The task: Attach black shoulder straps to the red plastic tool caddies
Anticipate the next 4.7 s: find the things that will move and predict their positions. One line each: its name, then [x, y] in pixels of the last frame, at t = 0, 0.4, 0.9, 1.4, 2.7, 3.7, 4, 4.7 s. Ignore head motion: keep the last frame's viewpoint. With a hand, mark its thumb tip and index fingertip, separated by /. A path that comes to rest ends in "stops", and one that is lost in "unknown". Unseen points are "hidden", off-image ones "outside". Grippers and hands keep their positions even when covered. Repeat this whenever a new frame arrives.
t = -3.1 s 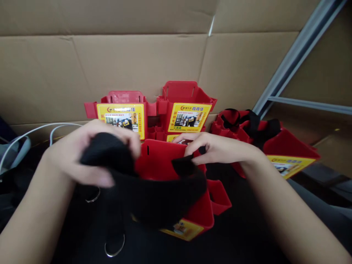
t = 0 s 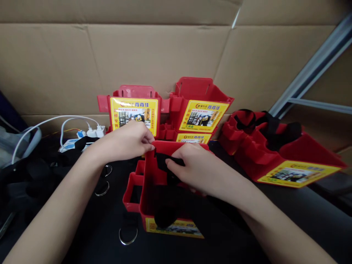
red plastic tool caddy: [173, 192] [176, 195] [177, 200] [178, 198] [197, 208] [198, 211] [197, 210] [198, 214]
black shoulder strap with metal rings: [171, 180] [171, 190] [174, 193] [184, 182] [177, 194] [170, 200] [174, 195] [179, 180]
left hand: [151, 147]/[142, 151] [153, 147]/[147, 155] [150, 149]/[154, 153] [146, 147]/[148, 151] [133, 155]/[130, 156] [145, 147]/[146, 152] [147, 157]/[154, 161] [151, 159]/[149, 163]
right hand: [169, 158]/[181, 171] [161, 155]/[170, 166] [158, 150]/[166, 146] [167, 147]/[164, 147] [170, 149]/[165, 154] [170, 152]/[165, 157] stops

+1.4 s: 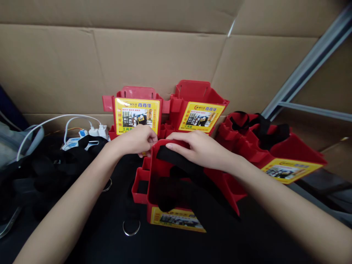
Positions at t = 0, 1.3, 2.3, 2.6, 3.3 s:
red plastic tool caddy: [179, 191] [196, 198] [198, 201] [197, 200] [198, 203]
black shoulder strap with metal rings: [184, 176] [177, 189] [171, 194] [175, 189] [179, 175]
left hand: [148, 145]/[151, 148] [136, 152]/[133, 154] [147, 145]/[147, 150] [150, 154]/[156, 158] [154, 156]/[152, 160]
right hand: [169, 144]/[165, 145] [172, 146]/[167, 151] [172, 148]/[167, 154] stops

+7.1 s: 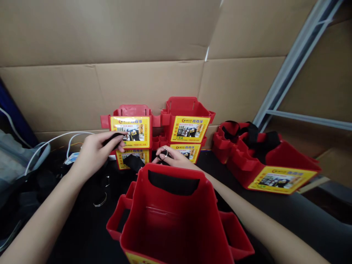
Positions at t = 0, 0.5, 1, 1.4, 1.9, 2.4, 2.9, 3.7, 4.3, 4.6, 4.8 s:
black shoulder strap with metal rings: [140, 163] [185, 158] [173, 151] [172, 149] [171, 150] [169, 150] [166, 150] [164, 152] [165, 151] [164, 151] [161, 150]
left hand: [123, 138]/[127, 136] [168, 169]/[173, 167] [166, 132]/[171, 138] [168, 143]/[171, 137] [169, 145]/[165, 140] [170, 142]/[164, 139] [166, 139]/[167, 135] [162, 139]/[163, 139] [165, 138]/[165, 137] [165, 138]/[164, 138] [162, 134]/[161, 134]
right hand: [160, 152]/[160, 154] [184, 130]/[184, 130] [174, 130]/[172, 137] [177, 132]/[177, 136] [177, 131]/[172, 133] [174, 134]/[171, 134] [169, 138]/[169, 136] [166, 145]/[164, 132] [168, 141]/[166, 132] [168, 141]/[167, 137] [166, 142]/[168, 135]

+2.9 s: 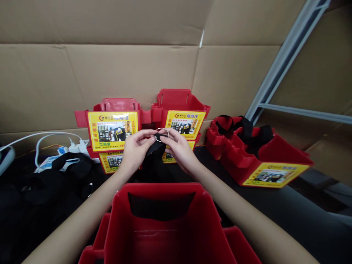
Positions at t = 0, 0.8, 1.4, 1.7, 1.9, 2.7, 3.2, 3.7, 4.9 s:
black shoulder strap with metal rings: [157, 151] [154, 153] [156, 152] [155, 152] [152, 151] [152, 140] [141, 146] [153, 151] [171, 135]
left hand: [157, 138]/[158, 132] [153, 138]/[154, 138] [155, 137]/[155, 135] [155, 137]/[154, 136] [152, 132]/[151, 132] [141, 117]/[136, 115] [132, 105]/[127, 102] [155, 140]/[153, 133] [159, 140]/[154, 139]
right hand: [161, 137]/[160, 134] [157, 145]/[155, 129] [159, 140]/[157, 129] [159, 140]/[158, 135] [157, 142]/[159, 133] [156, 151]/[153, 153] [158, 150]/[152, 146] [159, 149]/[152, 135] [203, 111]/[210, 108]

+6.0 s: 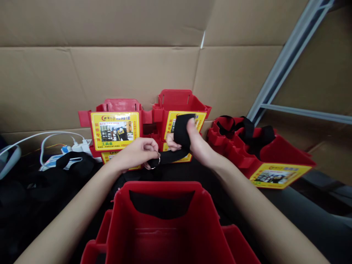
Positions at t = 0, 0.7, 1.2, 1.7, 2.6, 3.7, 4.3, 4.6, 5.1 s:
black shoulder strap with metal rings: [176, 147] [162, 158] [164, 150] [168, 149] [168, 147] [150, 139] [169, 150] [166, 150] [163, 155]
left hand: [159, 155]/[158, 153] [161, 158]/[165, 154] [155, 149]/[157, 140] [161, 152]/[161, 150] [161, 143]/[160, 142] unknown
right hand: [186, 119]/[178, 148] [159, 158]/[169, 160] [162, 150]/[159, 145] [164, 149]/[161, 142] [161, 155]/[163, 142] [172, 148]/[171, 143] [167, 156]/[157, 148] [166, 158]/[158, 144] [164, 163]/[161, 152]

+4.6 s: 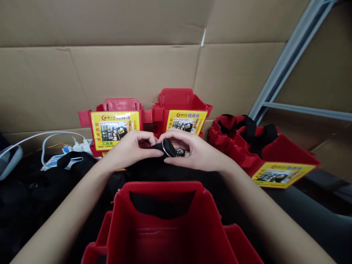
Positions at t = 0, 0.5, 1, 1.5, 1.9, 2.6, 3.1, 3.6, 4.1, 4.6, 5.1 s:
black shoulder strap with metal rings: [166, 149] [163, 155] [166, 152] [162, 152] [158, 152] [163, 155] [166, 155] [163, 153] [173, 152] [155, 132] [92, 109]
left hand: [164, 152]/[155, 151] [156, 160]/[145, 158] [160, 155]/[152, 151] [156, 155]/[155, 155] [157, 161]/[152, 160] [163, 162]/[160, 162] [166, 164]/[158, 165] [162, 154]/[155, 159] [168, 161]/[175, 157] [157, 138]/[142, 134] [83, 90]/[70, 76]
right hand: [166, 157]/[158, 144] [165, 162]/[161, 151] [162, 160]/[161, 153] [160, 151]/[158, 148] [163, 149]/[166, 153] [165, 163]/[167, 164] [166, 161]/[172, 163] [166, 156]/[163, 157] [179, 118]/[178, 115] [170, 142]/[157, 123] [164, 166]/[168, 169]

